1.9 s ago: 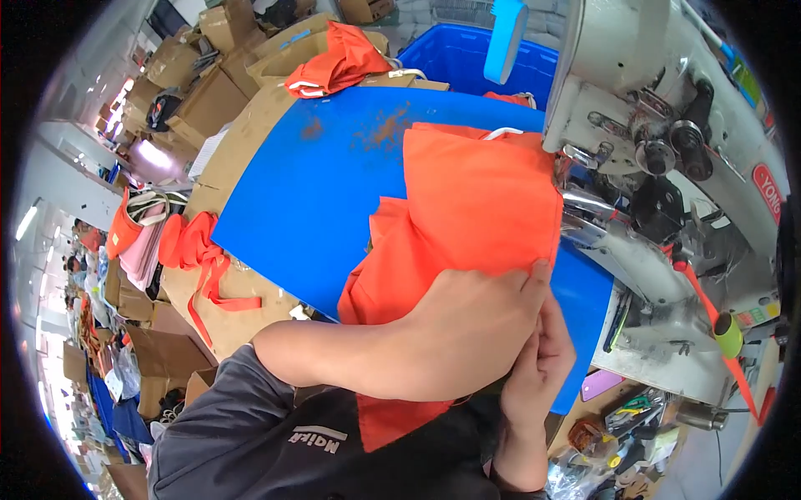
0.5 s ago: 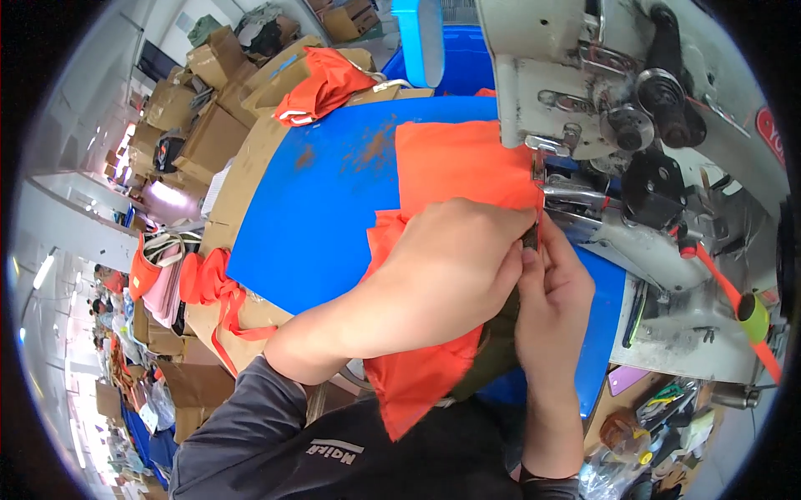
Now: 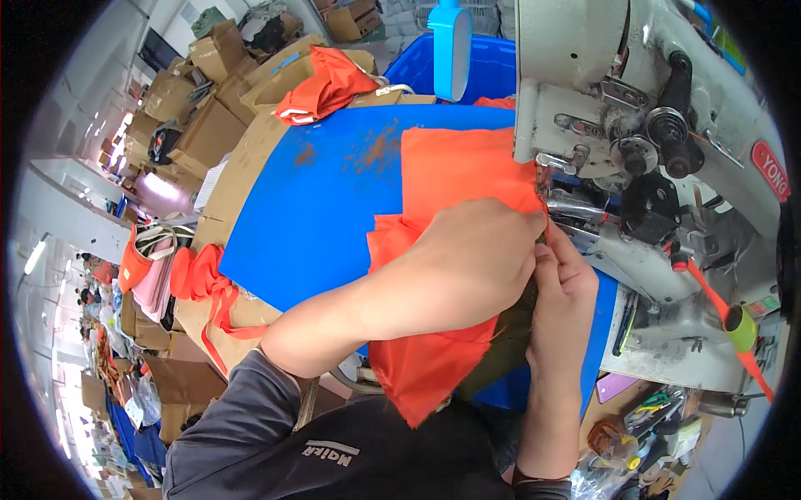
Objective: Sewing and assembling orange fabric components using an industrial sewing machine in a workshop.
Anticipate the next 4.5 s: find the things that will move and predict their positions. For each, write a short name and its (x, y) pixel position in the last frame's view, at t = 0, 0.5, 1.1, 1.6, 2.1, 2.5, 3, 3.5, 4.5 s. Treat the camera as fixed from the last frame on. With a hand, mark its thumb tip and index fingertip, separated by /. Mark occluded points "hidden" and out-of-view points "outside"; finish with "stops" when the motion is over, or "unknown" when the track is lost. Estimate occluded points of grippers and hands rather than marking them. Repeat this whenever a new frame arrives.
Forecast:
orange and olive bag piece with straps: (453, 212) (461, 257) (466, 255) (471, 247) (467, 255) (468, 244) (469, 243) (468, 238) (468, 228)
left hand: (523, 245)/(522, 236) (484, 421)/(498, 318) (452, 340)/(495, 287) (420, 282)/(453, 231) (459, 358)/(503, 330) (444, 341)/(479, 296) (459, 346)/(501, 322) (470, 352)/(504, 319) (471, 333)/(508, 306)
right hand: (534, 243)/(532, 207) (528, 322)/(533, 295) (526, 324)/(532, 333) (532, 261)/(532, 258) (552, 274)/(541, 254) (534, 241)/(539, 239) (549, 238)/(535, 223) (554, 239)/(538, 216) (546, 267)/(548, 237)

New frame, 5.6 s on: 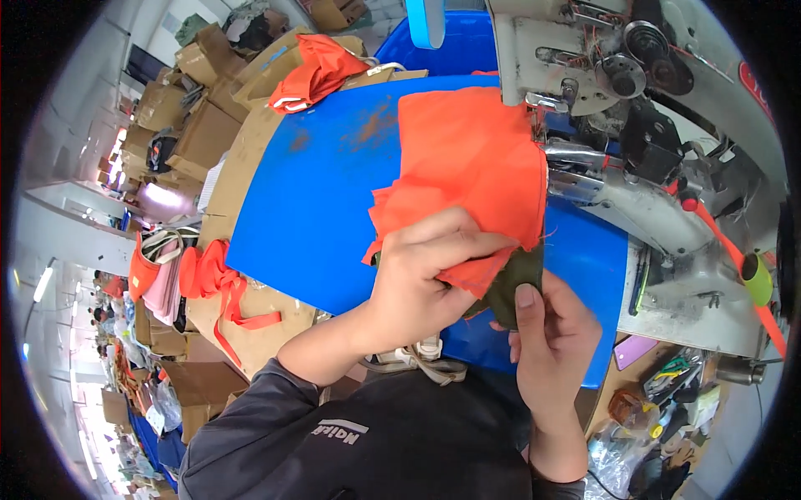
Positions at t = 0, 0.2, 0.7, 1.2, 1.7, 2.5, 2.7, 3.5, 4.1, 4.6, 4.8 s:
orange and olive bag piece with straps: (469, 194) (470, 189) (462, 196) (463, 189) (463, 182) (464, 170) (461, 166) (455, 153) (468, 173) (459, 154) (458, 160)
left hand: (491, 265)/(504, 247) (485, 255)/(497, 238) (480, 296)/(514, 244) (494, 284)/(523, 242) (498, 287)/(532, 254) (497, 255)/(530, 212) (493, 245)/(530, 202) (499, 205)/(536, 176) (522, 171)/(520, 161) (497, 203)/(520, 178) (502, 221)/(534, 187)
right hand: (524, 287)/(513, 265) (515, 289)/(505, 266) (540, 260)/(544, 235) (539, 263)/(530, 258) (538, 262)/(523, 260) (544, 229)/(529, 216) (542, 216)/(528, 203) (538, 198)/(526, 183) (535, 194)/(522, 177) (538, 200)/(523, 185) (536, 217)/(526, 194)

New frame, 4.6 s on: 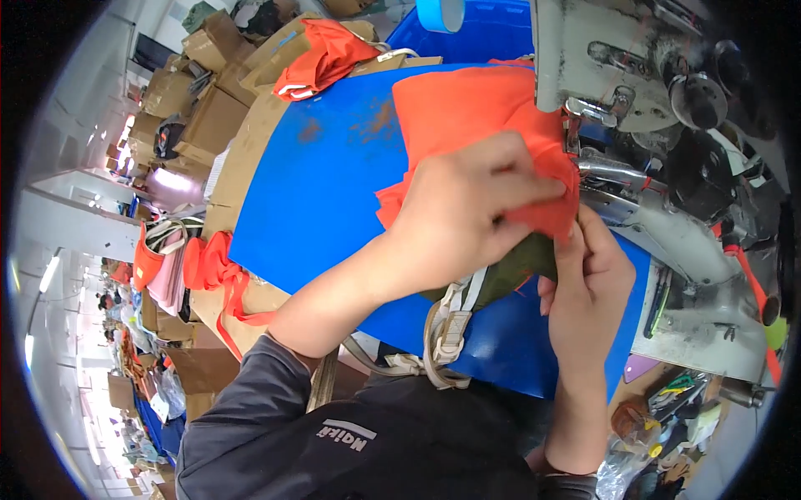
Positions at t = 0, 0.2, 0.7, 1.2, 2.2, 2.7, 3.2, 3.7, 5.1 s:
orange and olive bag piece with straps: (476, 156) (474, 162) (465, 152) (462, 151) (463, 157) (462, 153) (461, 137) (458, 127) (417, 169)
left hand: (516, 214)/(544, 189) (520, 235)/(559, 200) (527, 225)/(564, 185) (541, 243)/(570, 214) (541, 263)/(559, 228) (537, 243)/(558, 217) (539, 209)/(556, 187) (554, 183)/(560, 171) (431, 178)/(413, 139)
right hand: (563, 216)/(547, 195) (558, 234)/(548, 206) (566, 209)/(559, 189) (579, 228)/(575, 227) (594, 212)/(576, 244) (592, 213)/(569, 253) (591, 180)/(571, 213) unknown

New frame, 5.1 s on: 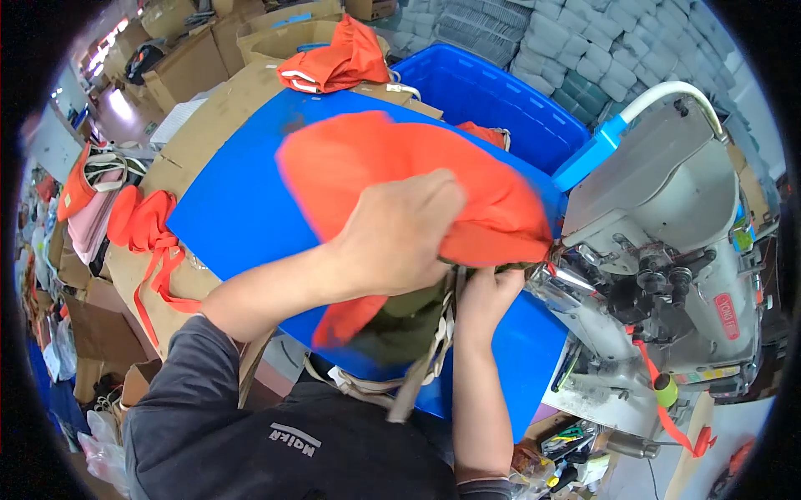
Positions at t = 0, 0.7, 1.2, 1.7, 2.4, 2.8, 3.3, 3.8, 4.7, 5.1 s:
orange and olive bag piece with straps: (419, 219) (413, 273) (422, 259) (423, 251) (400, 285) (401, 285) (403, 288) (405, 285) (406, 289) (415, 280)
left hand: (443, 237)/(450, 204) (510, 220)/(497, 196) (527, 187)/(525, 189) (525, 193)/(519, 187) (447, 215)/(454, 203) (480, 205)/(487, 196) (496, 215)/(491, 215) (487, 203)/(487, 199) (487, 203)/(488, 204) (486, 194)/(491, 194)
right hand: (483, 243)/(491, 233) (481, 282)/(483, 264) (506, 269)/(495, 262) (498, 286)/(487, 276) (480, 296)/(481, 286) (481, 311)/(491, 274) (481, 265)/(496, 238) (481, 272)/(497, 243) (479, 278)/(496, 246) (482, 281)/(499, 252)

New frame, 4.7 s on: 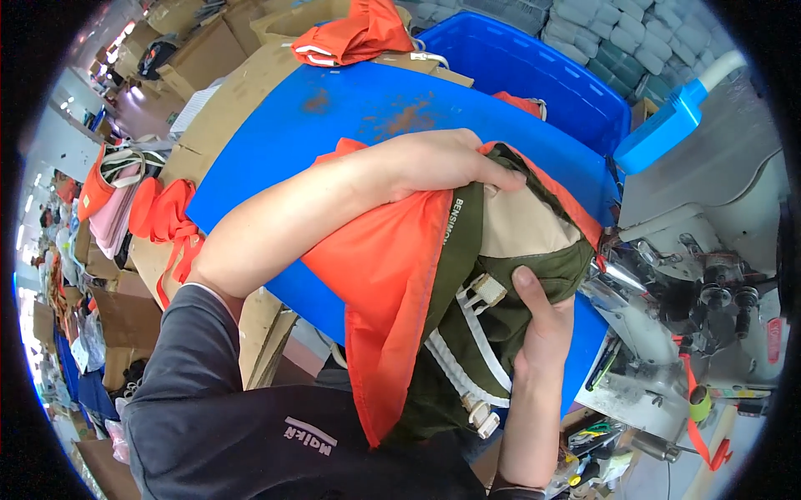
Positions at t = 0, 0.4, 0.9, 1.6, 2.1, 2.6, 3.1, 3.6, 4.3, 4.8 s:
orange and olive bag piece with straps: (438, 275) (449, 265) (453, 260) (450, 270) (449, 240) (462, 168) (498, 140) (515, 120) stops
left hand: (529, 184)/(530, 183) (528, 173)/(533, 172) (526, 177)/(525, 167) (475, 211)/(493, 194) (482, 156)/(491, 130) (465, 299)/(470, 232) (386, 205)/(385, 166) (219, 413)/(203, 430) (237, 427)/(245, 451) (164, 406)/(172, 408)
right hand: (519, 270)/(538, 232) (522, 273)/(541, 238) (498, 289)/(523, 247) (526, 293)/(534, 250) (508, 247)/(525, 215) (525, 230)/(505, 212) (457, 320)/(464, 298) (387, 329)/(383, 276) (382, 215)/(374, 176) unknown

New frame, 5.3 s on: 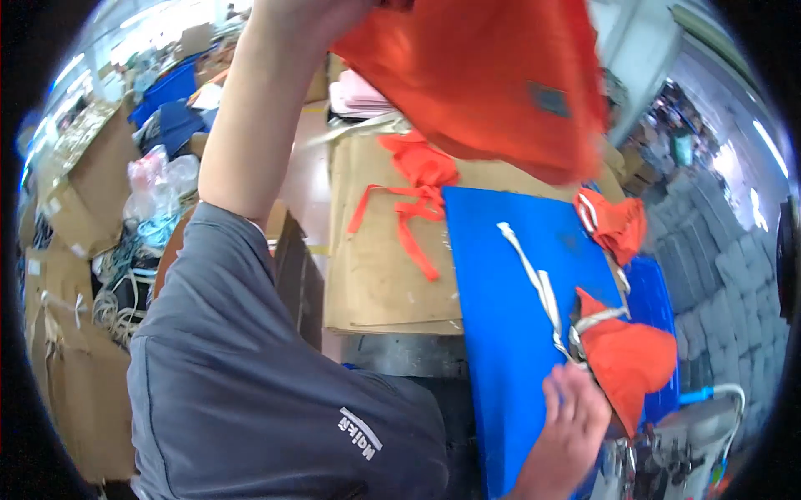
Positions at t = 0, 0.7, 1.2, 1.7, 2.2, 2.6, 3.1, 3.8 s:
orange bag piece with white zipper: (482, 75) (547, 364) (555, 359) (563, 278) (536, 340) (553, 322) (593, 297) (564, 359)
right hand: (570, 421)/(568, 378) (594, 478)/(587, 448) (587, 421)/(586, 410) (591, 391)/(606, 361) (563, 422)/(560, 422) (582, 399)/(578, 392) (492, 411)/(509, 398) (539, 443)/(540, 435)

